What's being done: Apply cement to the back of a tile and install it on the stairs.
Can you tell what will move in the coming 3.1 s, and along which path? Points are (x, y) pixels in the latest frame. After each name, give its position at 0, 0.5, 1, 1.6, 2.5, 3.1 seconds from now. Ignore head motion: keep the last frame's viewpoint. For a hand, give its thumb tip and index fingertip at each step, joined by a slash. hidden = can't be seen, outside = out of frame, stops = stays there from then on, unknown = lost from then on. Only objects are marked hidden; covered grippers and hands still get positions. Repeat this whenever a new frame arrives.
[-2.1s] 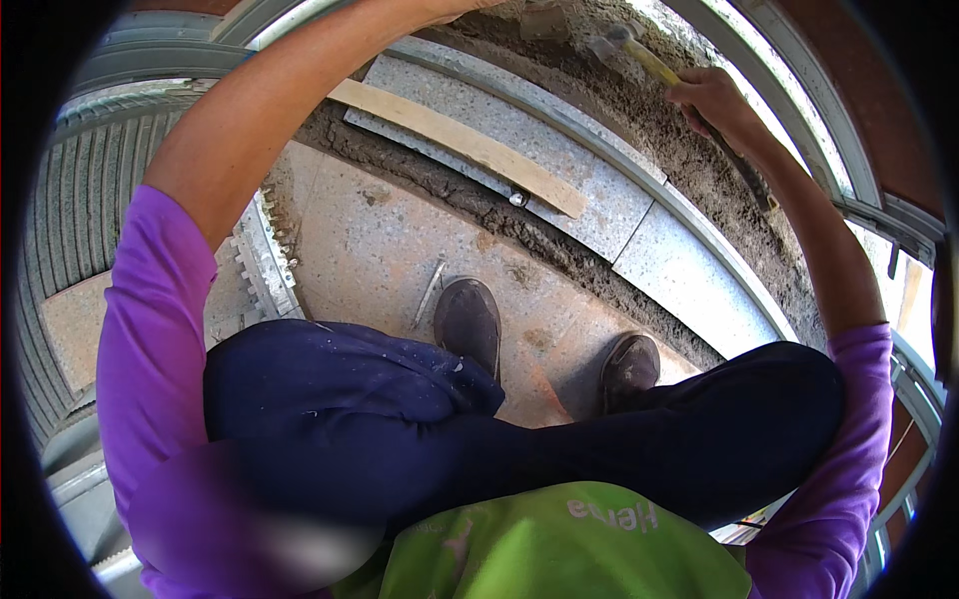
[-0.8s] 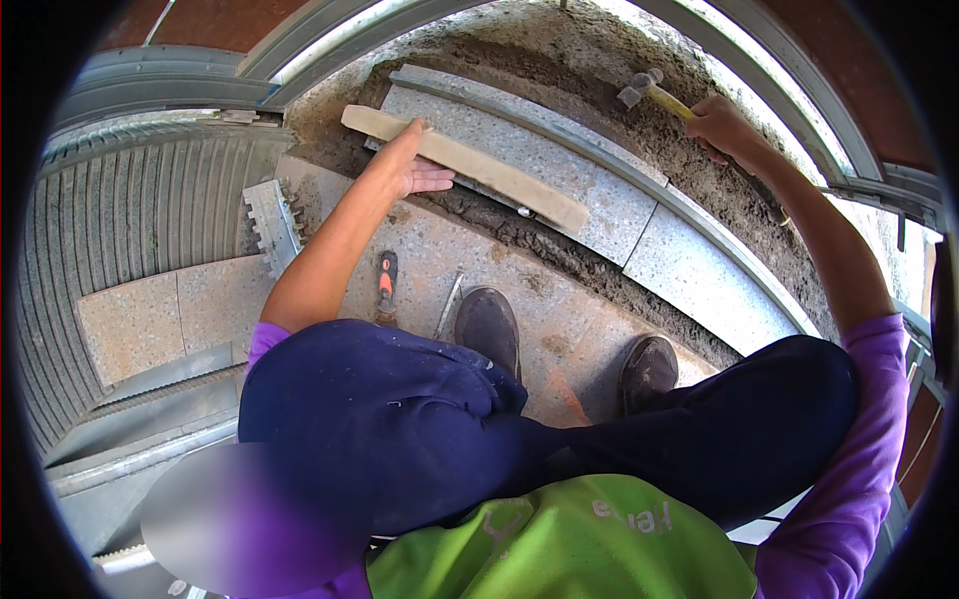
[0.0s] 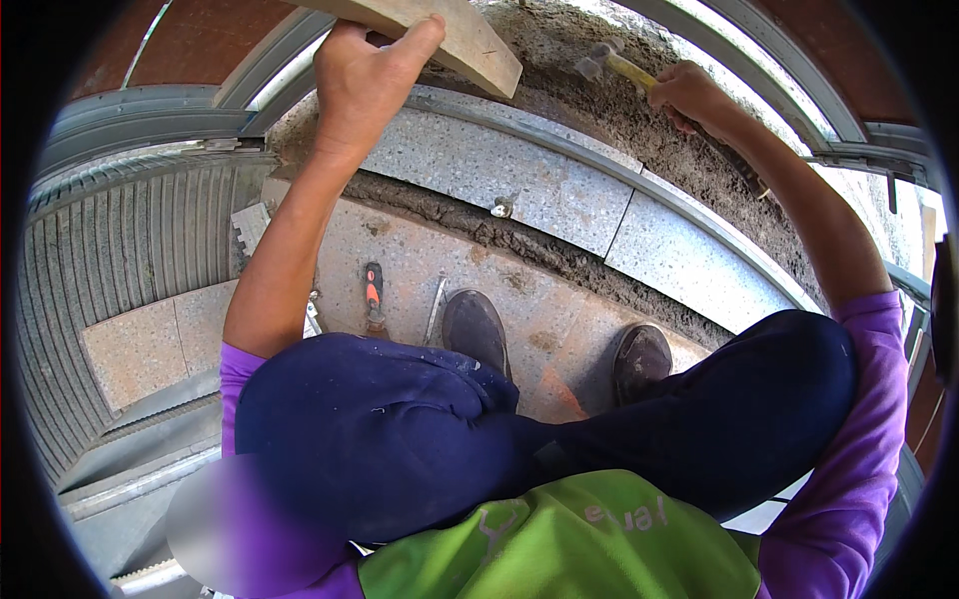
wooden plank: (435, 22) (461, 41) (491, 89) (487, 75) (482, 88) (513, 86)
hammer with yellow handle: (667, 94) (644, 83) (626, 78) (614, 76) (607, 75) (622, 79)
left hand: (434, 11)/(418, 8) (466, 24)/(442, 13) (484, 24)/(462, 5) (489, 21)/(468, 7) (468, 26)/(450, 11) (503, 30)/(481, 16)
right hand: (653, 97)/(661, 104) (624, 81)/(637, 92) (615, 79)/(616, 84) (592, 80)/(603, 90) (595, 80)/(605, 88) (611, 78)/(623, 89)

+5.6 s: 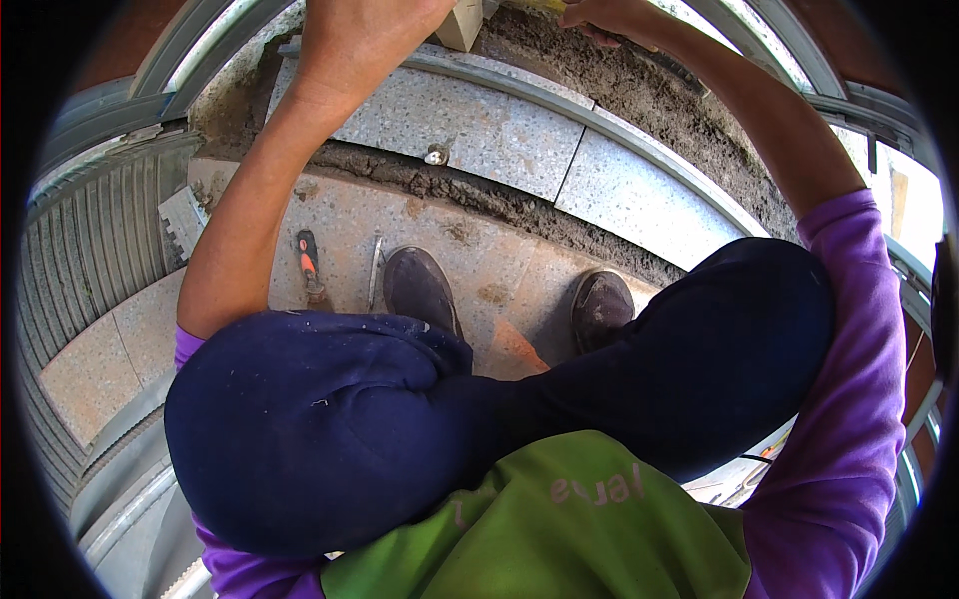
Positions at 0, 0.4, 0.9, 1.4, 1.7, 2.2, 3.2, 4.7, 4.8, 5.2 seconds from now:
wooden plank: (462, 22) (470, 20) (504, 25) (516, 36) (516, 37) (517, 31) outside (469, 31) (473, 29) (504, 24)
hammer with yellow handle: (592, 19) (597, 19) (609, 22) (611, 26) (615, 21) (613, 30) (576, 12) (608, 29) (615, 30) (595, 19)
right hand: (569, 18)/(581, 24) (584, 22)/(596, 29) (595, 25)/(608, 35) (603, 19)/(613, 30) (604, 23)/(613, 34) (599, 30)/(610, 39) (564, 18)/(563, 21) (589, 20)/(600, 29) stops

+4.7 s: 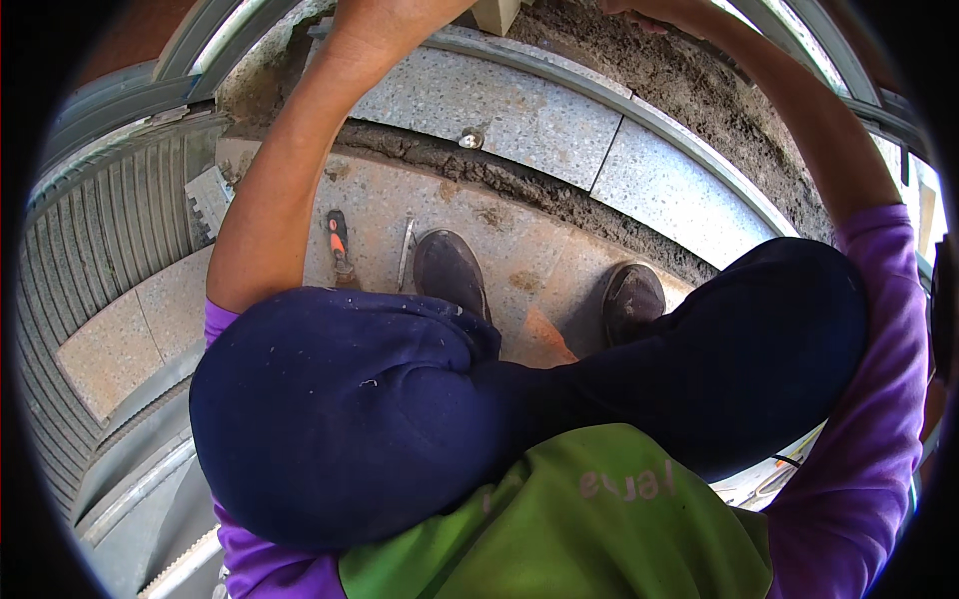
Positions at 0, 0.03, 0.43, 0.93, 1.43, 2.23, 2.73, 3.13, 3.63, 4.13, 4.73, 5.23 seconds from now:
wooden plank: (496, 15) (508, 12) (614, 6) outside (642, 31) (602, 65) (579, 70) outside (139, 65) (242, 158) (251, 232) (280, 229)
hammer with yellow handle: (637, 18) (644, 19) (625, 7) (628, 8) (653, 23) (685, 39) (704, 45) (717, 50) (696, 40) (679, 29) (690, 45) (690, 45)
long metal straightedge: (637, 114) (637, 114) (637, 114) (637, 114) (637, 114) (637, 114) (637, 114) (637, 114) (637, 114) (637, 114) (637, 114) (662, 133)
left hand: outside outside outside outside outside outside outside outside outside (157, 177)/(167, 161) (241, 206)/(236, 220) (282, 213)/(260, 227)
right hand: (617, 8)/(629, 17) (619, 10)/(631, 18) (621, 11)/(634, 22) (619, 7)/(632, 19) (638, 26)/(649, 38) (645, 35)/(654, 47) (659, 27)/(665, 39) (705, 24)/(709, 35) (679, 19)/(691, 27) (669, 10)/(682, 17) (654, 79)/(674, 83) (713, 181)/(727, 172)

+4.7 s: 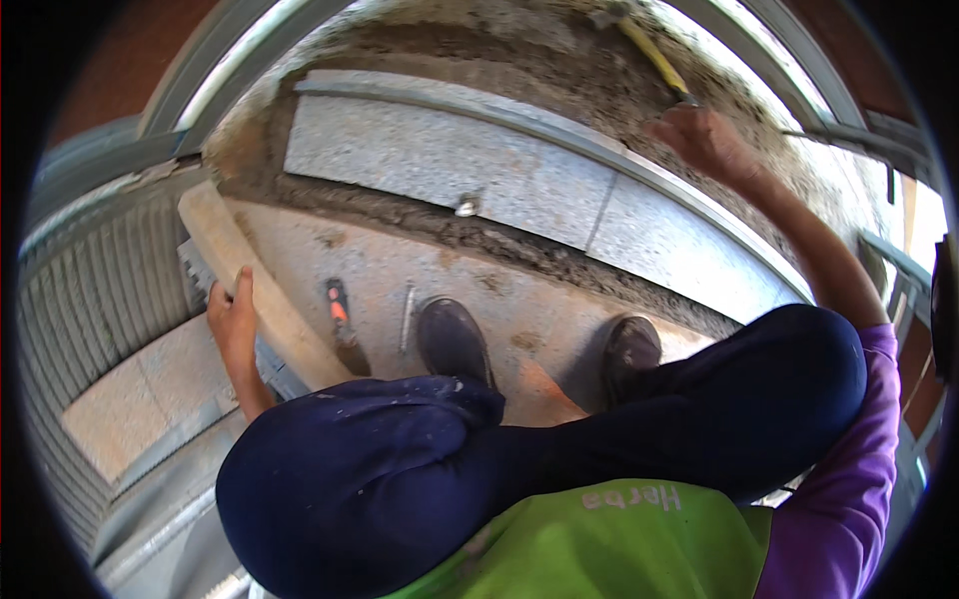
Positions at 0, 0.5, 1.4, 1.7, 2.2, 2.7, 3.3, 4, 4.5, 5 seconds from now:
wooden plank: (258, 292) (288, 287) (305, 307) stops
long metal straightedge: (634, 166) (662, 185) (710, 157) (716, 154) (717, 153) (719, 156) (718, 158) (716, 158) (723, 171) (723, 171)
left hand: (246, 265)/(241, 277) (287, 269)/(264, 281) (444, 112)/(432, 90) (459, 211)/(440, 185) (482, 217)/(464, 193) (485, 206)/(471, 192) (477, 263)/(472, 250) (353, 166)/(346, 160) (303, 139)/(293, 133) (294, 147)/(288, 143)
right hand: (656, 133)/(674, 135) (711, 229)/(723, 218) (742, 191)/(746, 185) (747, 185)/(748, 178) (745, 185)/(748, 170) (742, 184)/(747, 169) (740, 184)/(746, 170) (730, 171)/(729, 163) (628, 149)/(626, 142) (635, 142)/(636, 141)

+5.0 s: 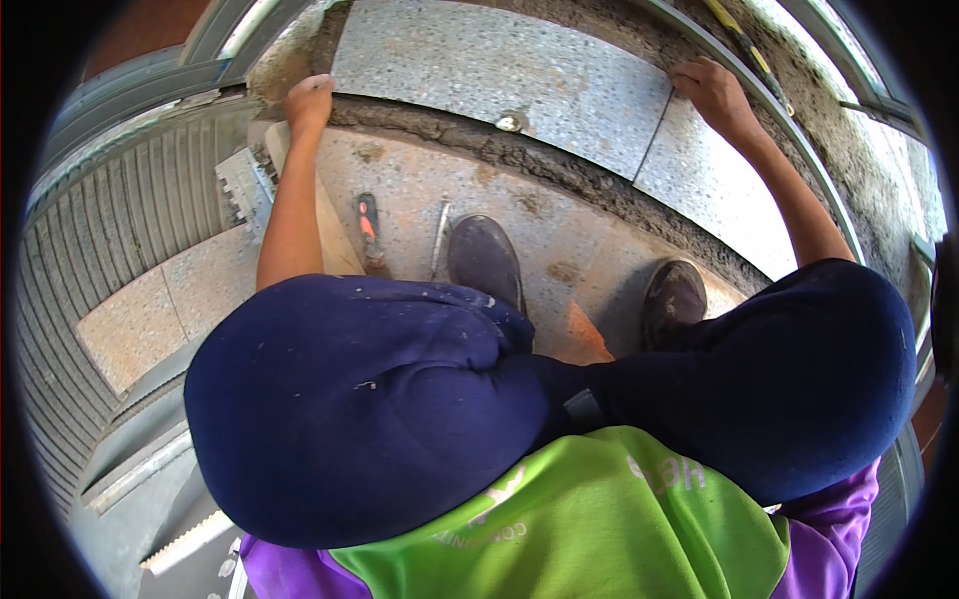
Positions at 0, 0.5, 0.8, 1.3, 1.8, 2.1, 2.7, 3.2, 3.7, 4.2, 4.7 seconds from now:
left hand: (323, 80)/(317, 78) (316, 84)/(313, 79) (326, 81)/(322, 76) (315, 90)/(311, 88) (318, 91)/(317, 89) (318, 87)/(314, 86) (507, 144)/(496, 114) (497, 120)/(486, 109) (303, 92)/(297, 86) (317, 88)/(312, 84) (319, 90)/(316, 87)
right hand: (676, 75)/(677, 75) (666, 70)/(666, 67) (671, 73)/(670, 72) (699, 74)/(692, 69) (678, 80)/(670, 71) (677, 77)/(668, 69) (675, 80)/(668, 69) (682, 79)/(674, 70) (720, 77)/(716, 69) (705, 74)/(700, 68) (686, 83)/(682, 73)

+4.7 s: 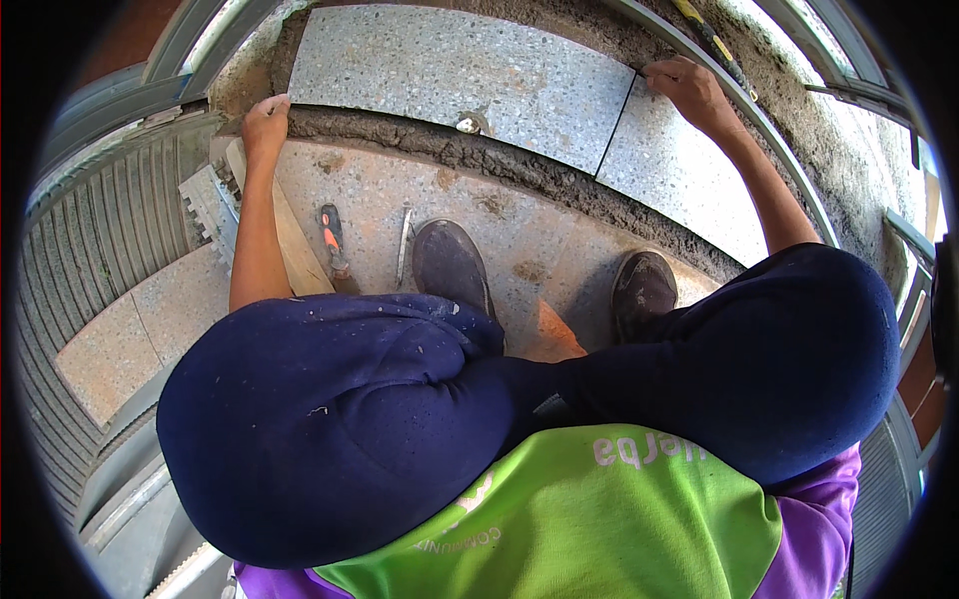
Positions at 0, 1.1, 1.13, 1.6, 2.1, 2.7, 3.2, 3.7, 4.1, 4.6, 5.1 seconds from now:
left hand: (285, 97)/(282, 94) (288, 90)/(283, 88) (289, 90)/(283, 88) (286, 87)/(283, 88) (284, 85)/(282, 85) (286, 83)/(285, 82) (291, 76)/(285, 88) (291, 61)/(283, 70) (316, 14)/(308, 23) (325, 2)/(299, 20) (314, 8)/(299, 23)
right hand: (652, 78)/(648, 67) (646, 80)/(641, 70) (647, 80)/(641, 70) (645, 76)/(639, 68) (638, 71)/(633, 66) (642, 73)/(639, 66) (634, 69)/(633, 72) (632, 70)/(634, 73) (632, 69)/(641, 75) (630, 73)/(638, 76) (629, 73)/(630, 76)

